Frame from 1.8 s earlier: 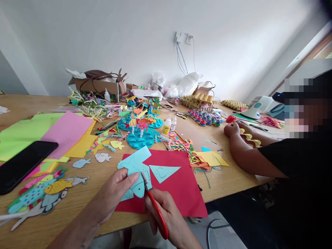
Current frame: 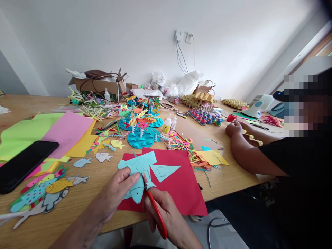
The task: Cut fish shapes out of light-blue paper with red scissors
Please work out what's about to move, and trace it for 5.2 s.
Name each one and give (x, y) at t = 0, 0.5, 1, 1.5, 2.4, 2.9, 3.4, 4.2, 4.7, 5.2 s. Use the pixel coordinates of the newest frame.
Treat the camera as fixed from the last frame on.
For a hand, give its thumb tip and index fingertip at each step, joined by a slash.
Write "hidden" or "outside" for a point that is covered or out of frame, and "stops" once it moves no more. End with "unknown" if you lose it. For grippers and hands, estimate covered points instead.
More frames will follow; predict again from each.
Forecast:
red-handled scissors: (154, 206) (155, 206) (154, 208) (154, 206) (153, 205) (153, 205) (155, 206) (155, 218) (158, 219) (159, 219)
light-blue paper fish: (137, 180) (137, 181) (136, 184) (134, 184) (134, 186) (134, 187) (137, 187) (146, 186) (149, 188) (149, 187)
left hand: (144, 173)/(139, 184) (142, 173)/(134, 183) (143, 174)/(138, 184) (141, 175)/(135, 183) (140, 172)/(138, 180) (141, 172)/(136, 183) (142, 168)/(138, 175) (143, 173)/(138, 178) (144, 176)/(138, 187) (145, 174)/(140, 187)
right hand: (143, 193)/(151, 214) (143, 194)/(152, 214) (143, 194)/(152, 215) (143, 196)/(152, 214) (143, 196)/(154, 212) (142, 196)/(153, 212) (143, 193)/(147, 215) (146, 191)/(137, 212) (146, 191)/(138, 208) (146, 190)/(138, 208)

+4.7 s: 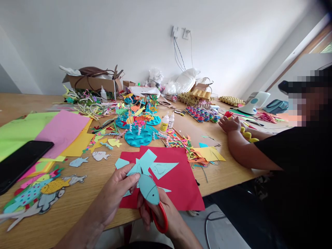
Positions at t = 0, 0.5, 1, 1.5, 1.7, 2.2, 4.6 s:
right hand: (144, 188)/(136, 206) (144, 188)/(136, 206) (144, 190)/(143, 208) (145, 191)/(142, 205) (143, 191)/(143, 210) (141, 190)/(143, 209) (141, 188)/(132, 197)

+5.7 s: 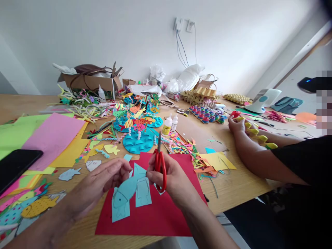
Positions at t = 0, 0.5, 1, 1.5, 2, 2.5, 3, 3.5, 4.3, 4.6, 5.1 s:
red-handled scissors: (160, 164) (156, 173) (156, 178) (141, 216) (137, 215) (138, 213) (138, 212) (139, 212) (141, 214) stops
light-blue paper fish: (128, 188) (113, 183) (110, 183) (93, 178) (94, 181) (98, 180) (99, 180) (100, 179) (101, 178) (101, 180) (104, 180)
left hand: (126, 164)/(130, 173) (138, 176)/(137, 176) (135, 180)/(132, 186) (124, 176)/(122, 180) (125, 177)/(123, 181) (127, 173)/(125, 176) (129, 174)/(126, 173) (129, 176)/(129, 178) (128, 180)/(129, 183) (126, 180)/(128, 183) (129, 183)/(129, 186)
right hand: (146, 176)/(150, 166) (141, 177)/(147, 170) (139, 184)/(145, 176) (131, 210)/(139, 226) (125, 206)/(135, 223) (124, 200)/(135, 220) (125, 200)/(136, 218) (129, 200)/(138, 219) (128, 204)/(140, 222) (128, 205)/(140, 222) (131, 205)/(140, 222)

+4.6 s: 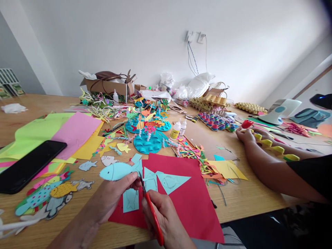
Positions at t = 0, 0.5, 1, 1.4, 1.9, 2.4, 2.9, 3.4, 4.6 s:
red-handled scissors: (151, 207) (152, 208) (152, 209) (152, 210) (152, 210) (153, 212) (153, 212) (152, 213) (155, 214)
light-blue paper fish: (119, 171) (121, 171) (121, 170) (121, 171) (122, 170) (123, 170) (124, 170) (125, 170) (125, 178)
left hand: (140, 173)/(140, 177) (142, 176)/(142, 180) (142, 177)/(141, 181) (141, 179)/(140, 183) (140, 178)/(140, 184) (141, 180)/(140, 187) (139, 178)/(137, 185) (139, 180)/(138, 186) (131, 176)/(133, 177)
right hand: (140, 196)/(149, 215) (142, 198)/(150, 215) (142, 198)/(150, 217) (140, 201)/(150, 220) (141, 203)/(151, 221) (141, 203)/(152, 221) (142, 203)/(152, 223) (143, 205)/(152, 223) (146, 208)/(158, 223)

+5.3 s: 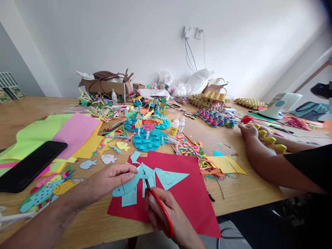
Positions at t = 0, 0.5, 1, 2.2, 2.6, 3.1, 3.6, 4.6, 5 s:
red-handled scissors: (157, 203) (158, 204) (159, 206) (161, 208) (161, 208) (160, 208) (160, 211) stops
light-blue paper fish: (128, 186) (133, 192) (137, 195) (142, 198) (142, 197) (141, 199) (140, 203) (139, 204) (137, 206)
left hand: (136, 176)/(139, 178) (145, 176)/(141, 185) (147, 176)/(139, 185) (150, 174)/(141, 186) (150, 175)/(141, 185) (150, 175)/(141, 187) (152, 178)/(144, 190) (151, 179)/(144, 191) (153, 182)/(139, 190)
right hand: (149, 193)/(150, 212) (148, 194)/(145, 212) (150, 195)/(148, 214) (153, 194)/(152, 215) (152, 194)/(153, 216) (152, 194)/(154, 216) (151, 196)/(155, 216) (152, 198)/(154, 218) (152, 199)/(154, 220)

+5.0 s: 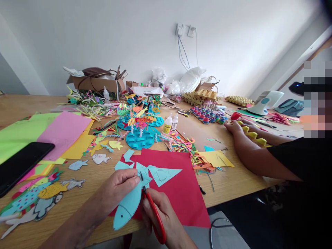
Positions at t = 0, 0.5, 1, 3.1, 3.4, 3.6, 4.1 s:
red-handled scissors: (153, 208) (153, 209) (153, 212) (146, 205) (144, 190) (147, 192) (148, 200)
light-blue paper fish: (129, 204) (127, 205) (122, 208) (104, 199) (89, 181) (61, 169) (43, 195)
left hand: (144, 179)/(131, 188) (144, 180)/(134, 190) (140, 182)/(133, 192) (129, 186)/(117, 191) (109, 166)/(102, 170) (78, 154)/(73, 159) (57, 186)/(57, 194)
right hand: (143, 196)/(147, 216) (143, 197)/(147, 219) (141, 199)/(147, 220) (135, 199)/(147, 218) (134, 181)/(142, 199) (135, 183)/(144, 200) (137, 197)/(145, 208)

